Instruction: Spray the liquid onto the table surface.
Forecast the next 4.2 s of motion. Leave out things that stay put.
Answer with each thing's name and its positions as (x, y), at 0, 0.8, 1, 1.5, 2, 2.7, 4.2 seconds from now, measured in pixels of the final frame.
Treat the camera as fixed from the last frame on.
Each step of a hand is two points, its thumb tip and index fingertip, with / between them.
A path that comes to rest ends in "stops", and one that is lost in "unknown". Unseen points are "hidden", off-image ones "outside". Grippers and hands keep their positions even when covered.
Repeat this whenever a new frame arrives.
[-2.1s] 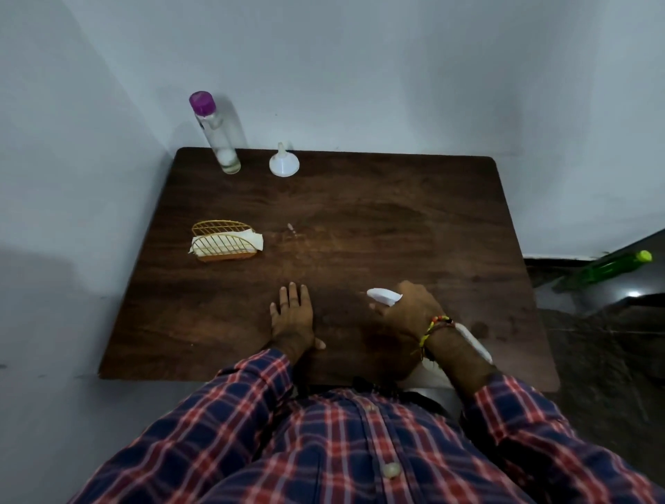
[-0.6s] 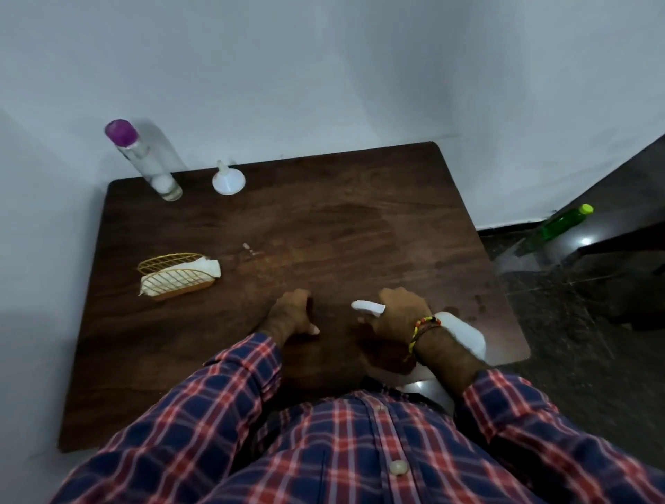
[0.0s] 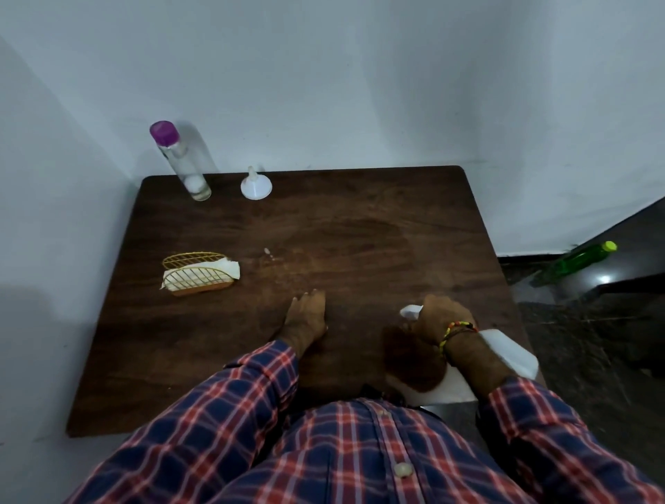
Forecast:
white spray bottle: (504, 351) (419, 322) (431, 298) (407, 203) (374, 180) (372, 166) (366, 168)
left hand: (327, 322)/(320, 288) (341, 318)/(333, 267) (340, 324)/(330, 266) (336, 319)/(329, 258) (334, 322)/(328, 262) (334, 321)/(328, 260) (229, 346)/(168, 310)
right hand: (403, 317)/(417, 308) (392, 267)/(408, 264) (415, 250)/(434, 256) (396, 185)/(403, 181) (371, 161)/(385, 158) (376, 151)/(376, 142) (235, 263)/(235, 260)

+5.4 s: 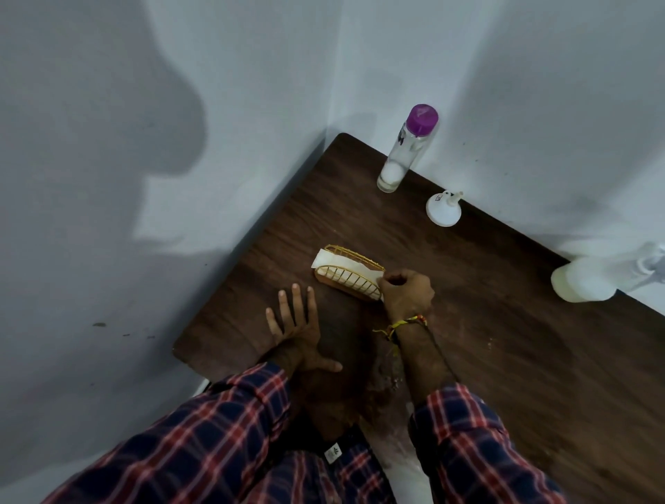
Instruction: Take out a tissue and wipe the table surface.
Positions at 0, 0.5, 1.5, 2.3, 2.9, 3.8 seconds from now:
right hand: (381, 277)/(384, 276) (379, 278)/(384, 274) (379, 273)/(380, 269) (379, 271)/(387, 266) (384, 285)/(379, 276) (370, 287)/(379, 282)

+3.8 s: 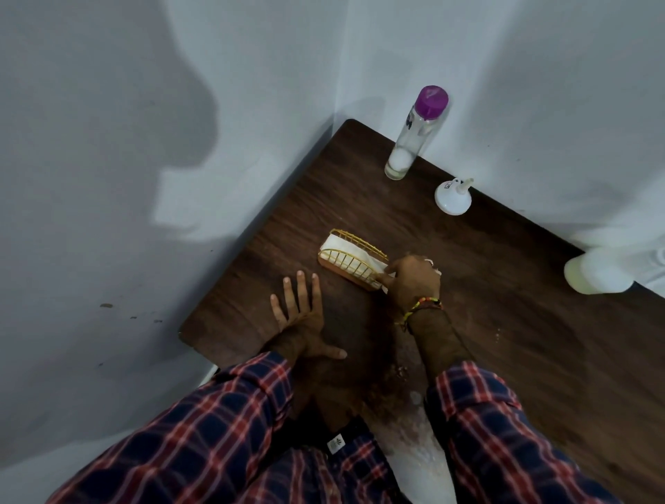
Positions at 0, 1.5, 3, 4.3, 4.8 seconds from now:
white folded tissue: hidden (361, 246) (498, 402) (447, 367) (463, 283)
left hand: (347, 358)/(312, 278) (346, 359)/(311, 277) (491, 403)/(504, 385) (425, 351)/(431, 328) (444, 279)/(452, 258)
right hand: (374, 275)/(385, 270) (375, 238)/(372, 234) (537, 409)/(522, 388) (476, 369)/(477, 372) (483, 289)/(491, 280)

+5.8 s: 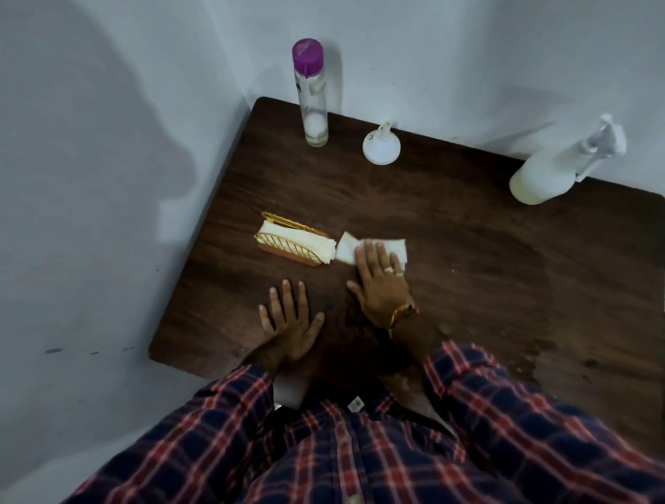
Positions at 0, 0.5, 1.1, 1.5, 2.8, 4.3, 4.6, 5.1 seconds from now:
white folded tissue: (372, 250) (358, 289) (386, 302) (343, 346) (372, 369) (435, 247) (409, 262) (412, 311)
left hand: (321, 312)/(298, 282) (319, 313)/(297, 284) (316, 312)/(298, 285) (307, 317)/(300, 290) (328, 344)/(317, 313) (369, 351)/(327, 281) stops
right hand: (352, 281)/(364, 253) (338, 325)/(350, 294) (356, 323)/(380, 297) (312, 387)/(336, 349) (343, 415)/(356, 371) (401, 266)/(418, 239) (377, 289)/(389, 258) (384, 345)/(393, 311)

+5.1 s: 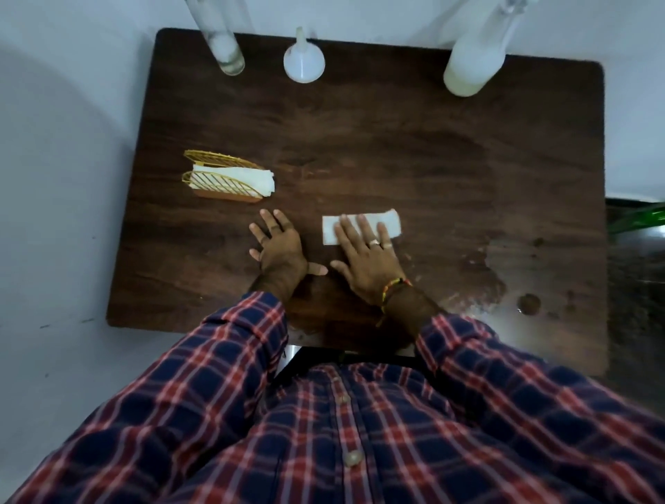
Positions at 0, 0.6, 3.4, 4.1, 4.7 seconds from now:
white folded tissue: (361, 227) (390, 266) (456, 166) (487, 247) (527, 300)
left hand: (327, 273)/(276, 213) (307, 290)/(305, 256) (362, 224)/(343, 201) (368, 243)/(356, 199) (386, 269)/(382, 236)
right hand: (337, 264)/(344, 232) (350, 292)/(368, 260) (417, 190)/(433, 161) (449, 270)/(460, 242) (474, 298)/(506, 282)

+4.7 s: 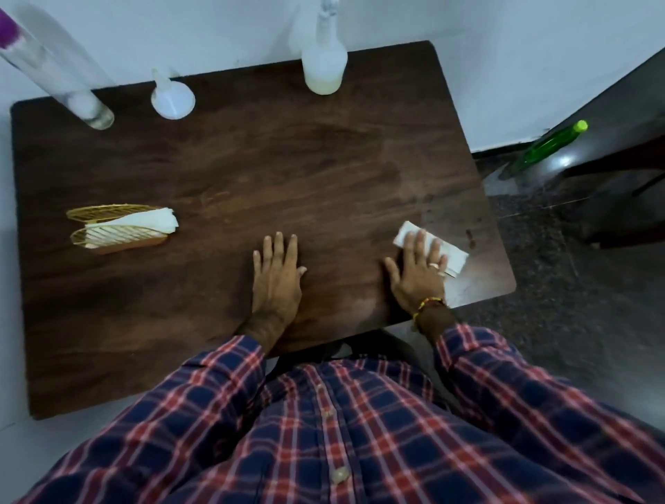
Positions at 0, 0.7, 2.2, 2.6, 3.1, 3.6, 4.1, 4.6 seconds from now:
white folded tissue: (431, 248) (407, 238) (282, 274) (271, 278) (301, 254) (493, 207) (555, 189) (488, 153)
left hand: (301, 263)/(289, 234) (346, 252)/(334, 223) (242, 292)/(232, 263) (238, 292)/(225, 257) (261, 271)/(251, 238) (418, 233)/(413, 196) (489, 209)/(434, 157) (483, 210)/(434, 155)
right hand: (389, 262)/(412, 239) (383, 264)/(389, 239) (305, 265)/(317, 252) (295, 265)/(297, 262) (312, 251)/(316, 232) (502, 201)/(514, 193) (554, 184)/(562, 178) (490, 147)/(489, 145)

